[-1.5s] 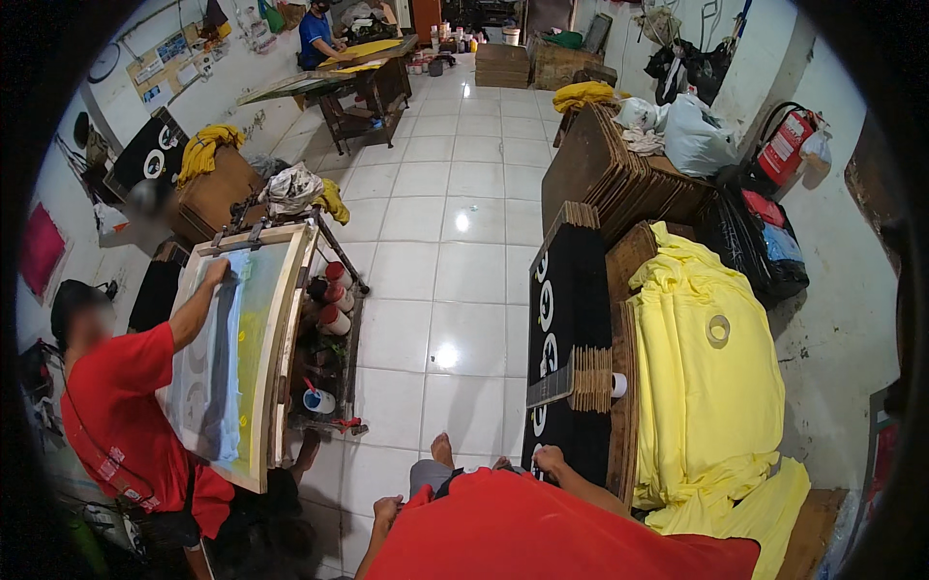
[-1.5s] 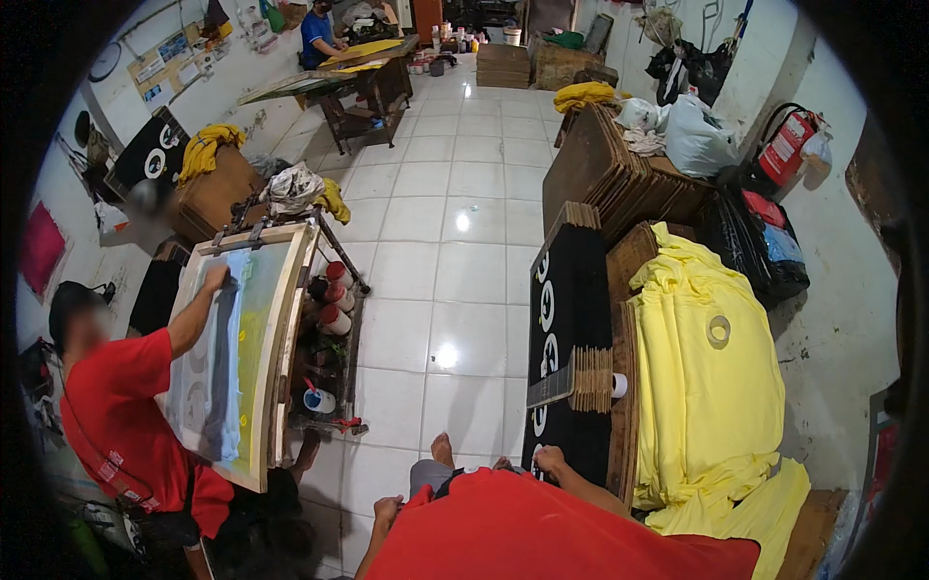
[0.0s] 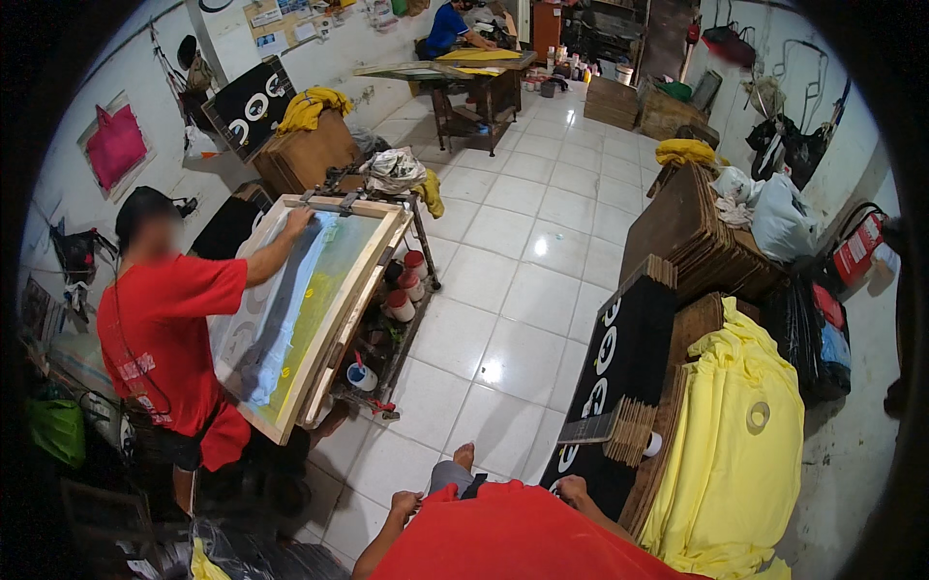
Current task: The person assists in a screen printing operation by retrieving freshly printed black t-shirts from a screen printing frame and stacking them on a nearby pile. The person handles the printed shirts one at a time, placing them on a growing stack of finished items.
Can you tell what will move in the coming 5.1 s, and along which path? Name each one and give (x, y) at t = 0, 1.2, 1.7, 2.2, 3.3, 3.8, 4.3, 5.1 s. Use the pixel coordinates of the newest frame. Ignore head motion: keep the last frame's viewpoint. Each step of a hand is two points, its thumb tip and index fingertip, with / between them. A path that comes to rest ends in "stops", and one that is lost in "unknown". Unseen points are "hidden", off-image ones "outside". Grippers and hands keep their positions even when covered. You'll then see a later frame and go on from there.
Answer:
board with black printed t-shirt: hidden hidden hidden (316, 330) (288, 292) (319, 300) (412, 384) (396, 412)
left hand: (425, 494)/(421, 500) (424, 491)/(421, 496) (422, 491)/(419, 495) (416, 496)/(414, 501) (273, 401)/(271, 401) (293, 424)/(300, 435) (312, 515)/(309, 527) (304, 146)/(334, 152)
right hand: (558, 484)/(557, 485) (558, 481)/(556, 481) (557, 480)/(555, 479) (550, 481)/(549, 480) (377, 361)/(381, 356) (372, 325)/(369, 318) (508, 479)/(512, 466) (280, 561)/(307, 572)

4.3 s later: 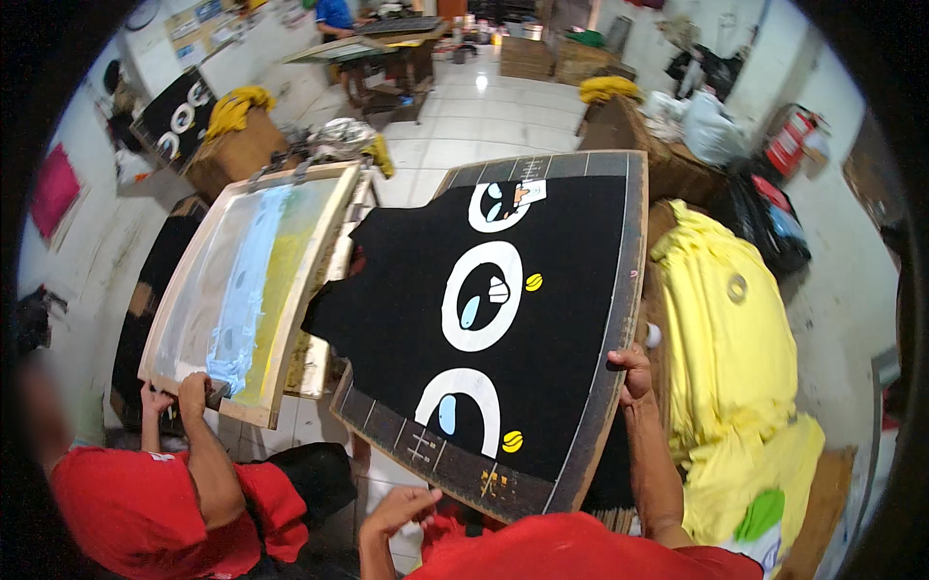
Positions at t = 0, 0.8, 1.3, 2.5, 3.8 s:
board with black printed t-shirt: (482, 312) (498, 330) (442, 409) (393, 375) (469, 404)
left hand: (427, 487)/(426, 504) (363, 93)/(377, 105) (345, 346)/(365, 286) (362, 387)/(375, 364) (322, 425)/(320, 417)
right hand: (607, 353)/(603, 343) (426, 551)/(464, 542) (344, 492)/(359, 486) (396, 430)/(408, 420) (468, 453)/(472, 453)

